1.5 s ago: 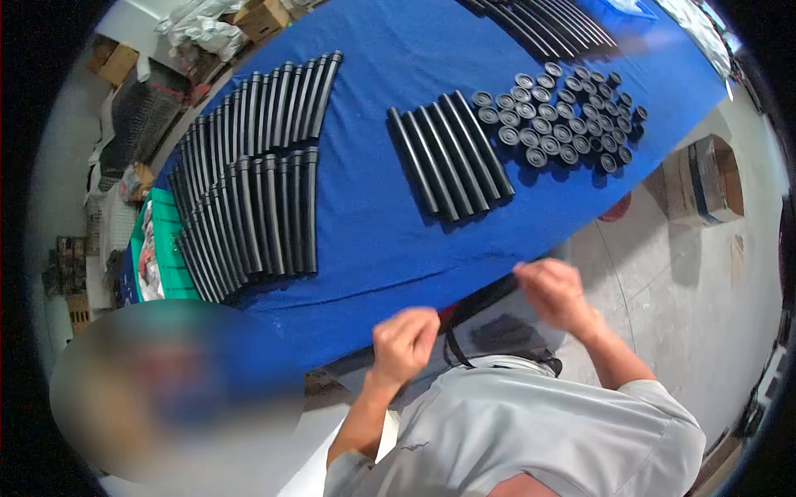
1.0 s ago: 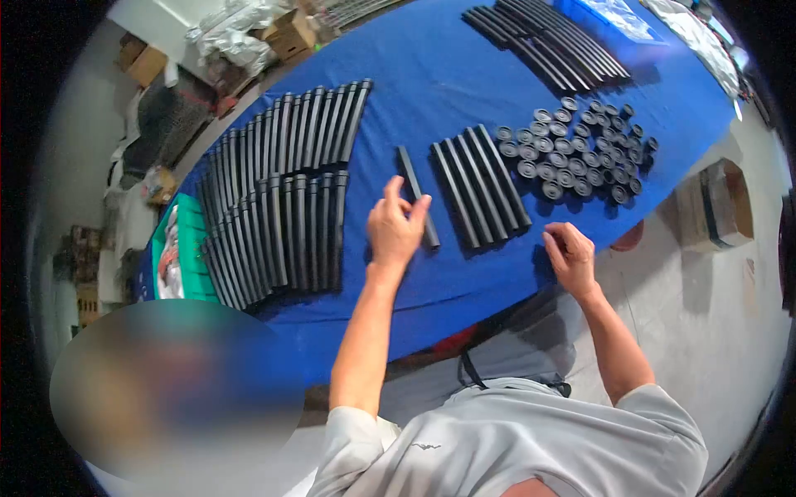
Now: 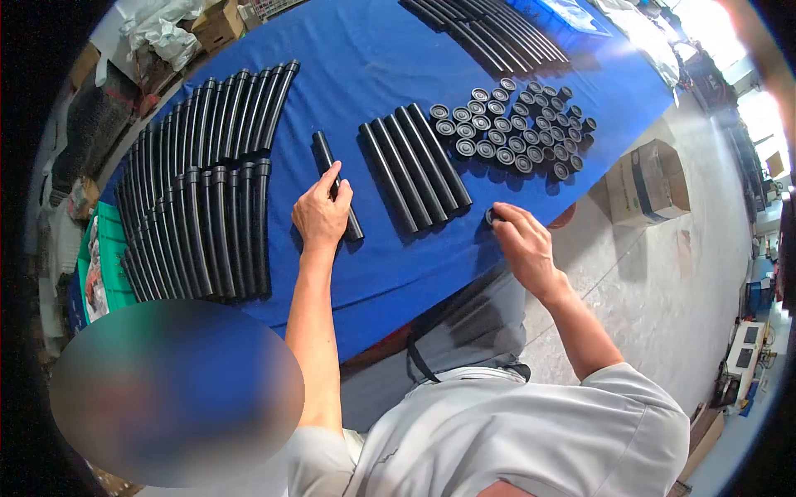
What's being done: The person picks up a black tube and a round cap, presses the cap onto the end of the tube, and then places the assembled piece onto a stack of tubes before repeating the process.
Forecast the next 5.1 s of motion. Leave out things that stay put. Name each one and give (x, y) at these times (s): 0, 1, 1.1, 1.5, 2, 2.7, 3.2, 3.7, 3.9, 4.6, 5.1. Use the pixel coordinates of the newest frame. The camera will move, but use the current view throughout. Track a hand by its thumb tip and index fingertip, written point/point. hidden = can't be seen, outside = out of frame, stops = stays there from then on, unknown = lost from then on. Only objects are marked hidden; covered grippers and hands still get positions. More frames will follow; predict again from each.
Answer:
black plastic tube: (337, 185) (313, 329) (320, 326) (329, 302) (334, 296) (329, 291) (298, 312) (323, 297) (321, 295) (320, 293) (295, 303)
left hand: (344, 182)/(337, 165) (316, 320)/(301, 317) (320, 323)/(302, 317) (320, 322)/(298, 302) (319, 323)/(307, 303) (322, 318)/(305, 298) (284, 322)/(271, 306) (315, 314)/(293, 296) (310, 312)/(293, 293) (311, 324)/(299, 306) (294, 313)/(297, 294)
right hand: (499, 231)/(500, 224) (348, 336)/(299, 314) (351, 336)/(306, 318) (348, 314)/(314, 302) (348, 311)/(315, 298) (343, 307)/(312, 293) (348, 317)/(308, 289) (341, 303)/(319, 286) (345, 305)/(316, 288) (341, 296)/(313, 284) (350, 311)/(304, 261)

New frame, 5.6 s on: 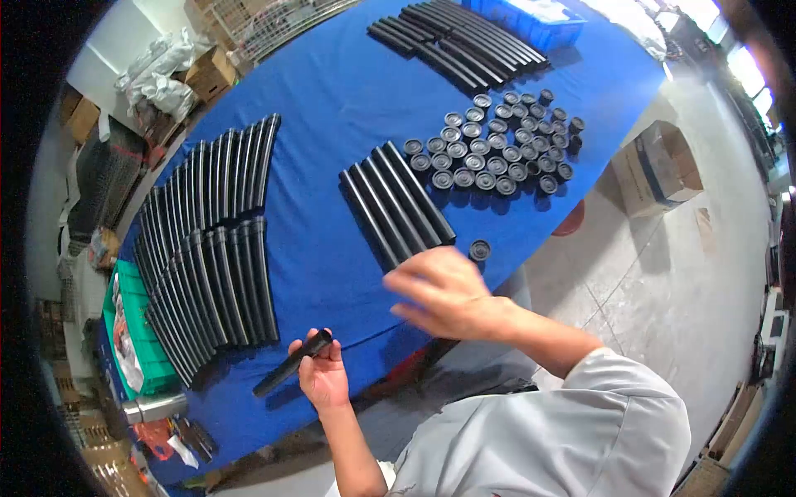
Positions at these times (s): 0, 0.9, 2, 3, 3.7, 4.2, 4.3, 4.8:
black plastic tube: (292, 363) (273, 378) (273, 374) (286, 359) stops
round black cap: (479, 251) (324, 321) (318, 333) (332, 317) (333, 319) (329, 316) stops
left hand: (306, 361)/(293, 341) (292, 364)/(278, 351) (298, 355)/(288, 343) (283, 368)/(274, 352) stops
right hand: (401, 309)/(392, 283) (332, 333)/(316, 313) (322, 343)/(303, 328) (325, 340)/(314, 317) (326, 339)/(320, 327) stops

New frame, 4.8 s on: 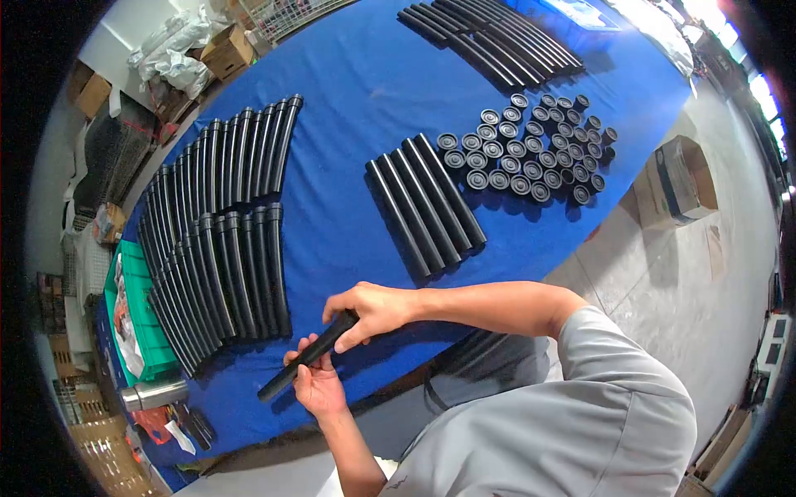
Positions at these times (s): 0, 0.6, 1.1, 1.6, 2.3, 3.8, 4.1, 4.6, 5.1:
black plastic tube: (306, 357) (308, 360) (306, 359) (305, 359) (303, 360) (308, 355) (304, 351) (335, 353) (162, 203)
round black cap: (346, 321) (346, 325) (345, 323) (345, 323) (346, 323) (344, 316) (344, 301) (341, 296) (160, 164)
left hand: (302, 367)/(292, 353) (302, 371)/(293, 354) (309, 369)/(296, 351) (305, 367)/(297, 351) (308, 363)/(298, 348) (303, 366)/(297, 347) (267, 403)/(271, 376) (349, 388)/(324, 369) (170, 225)/(158, 220)
right hand: (343, 345)/(335, 330) (344, 344)/(340, 333) (339, 343)/(338, 333) (341, 343)/(341, 334) (337, 345)/(338, 332) (333, 336)/(333, 323) (332, 322)/(329, 311) (333, 320)/(321, 298) (325, 311)/(317, 286)

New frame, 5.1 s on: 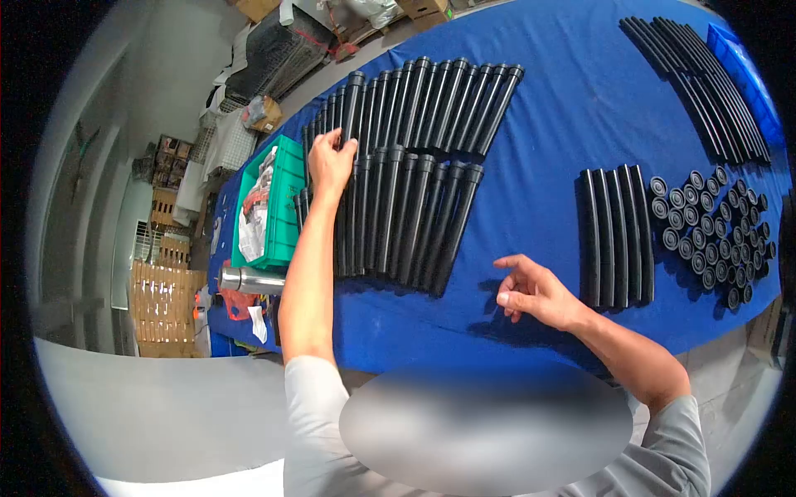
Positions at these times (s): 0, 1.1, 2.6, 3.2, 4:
black plastic tube: (592, 237) (592, 237) (541, 228) (543, 238) (493, 326)
round black cap: (658, 186) (658, 186) (658, 186) (658, 186) (547, 275)
left hand: (353, 141)/(339, 132) (366, 117)/(350, 115) (559, 235)/(558, 220) (558, 236)/(558, 219) (505, 333)/(508, 314)
right hand: (499, 297)/(496, 267) (498, 304)/(493, 292) (517, 363)/(529, 348) (655, 188)/(666, 180) (550, 285)/(554, 267)

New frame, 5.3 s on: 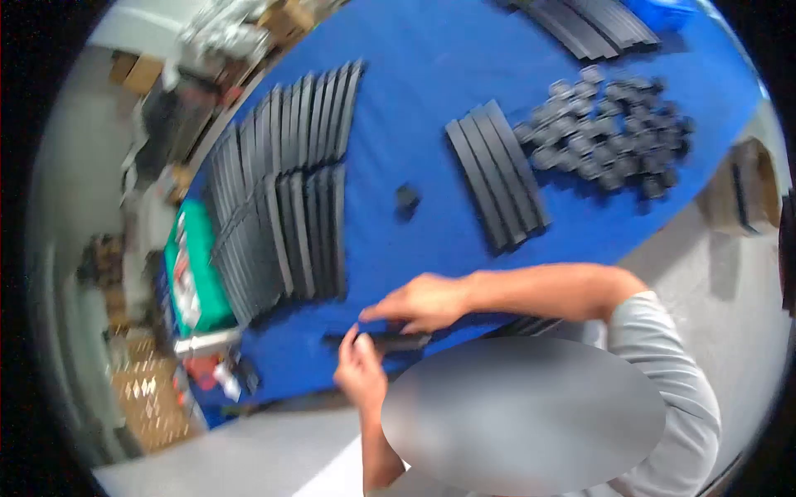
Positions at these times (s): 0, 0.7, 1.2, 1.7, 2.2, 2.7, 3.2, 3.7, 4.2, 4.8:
black plastic tube: (378, 342) (387, 320) (383, 317) (383, 317) (364, 320) (373, 317) (373, 316) (357, 320) (337, 325) (337, 328)
round black cap: (407, 198) (407, 198) (407, 198) (407, 198) (407, 198) (407, 198) (407, 198) (407, 198) (407, 198) (398, 286)
left hand: (362, 338)/(357, 329) (384, 333)/(368, 318) (377, 330)/(360, 310) (383, 327)/(369, 313) (368, 331)/(373, 331) (374, 326)/(360, 315) (368, 333)/(357, 313) (353, 327)/(362, 306) (353, 325)/(347, 306) (347, 326)/(342, 308)
right hand: (408, 331)/(363, 316) (404, 329)/(377, 318) (402, 327)/(372, 316) (398, 334)/(366, 303) (396, 319)/(379, 306) (396, 318)/(362, 313) (394, 322)/(365, 313) (396, 319)/(373, 302) (411, 220)/(389, 193) (397, 305)/(379, 286)

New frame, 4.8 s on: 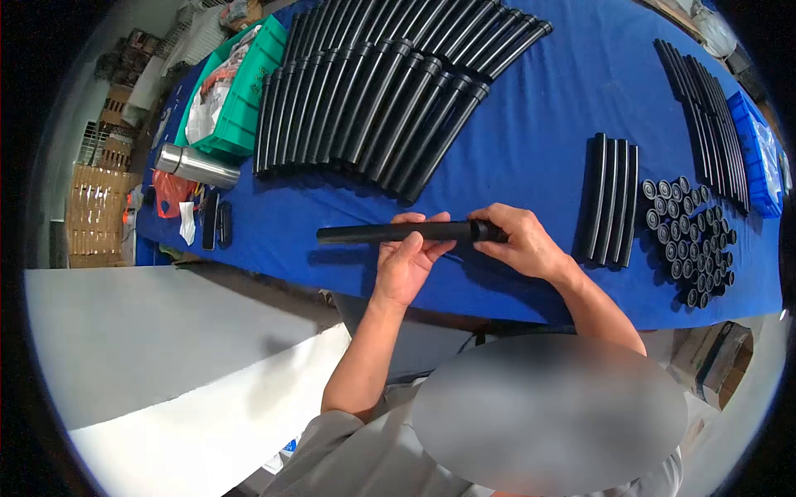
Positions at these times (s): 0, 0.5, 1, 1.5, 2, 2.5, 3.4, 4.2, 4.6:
black plastic tube: (398, 232) (394, 235) (391, 237) (398, 233) (409, 238) (425, 238) (428, 238) (432, 237) (433, 234)
right hand: (478, 248)/(473, 218) (473, 247)/(468, 218) (470, 248)/(466, 218) (474, 247)/(469, 222) (473, 247)/(473, 227) (475, 248)/(474, 232) (480, 246)/(474, 232) (483, 259)/(478, 239) (480, 247)/(480, 228)

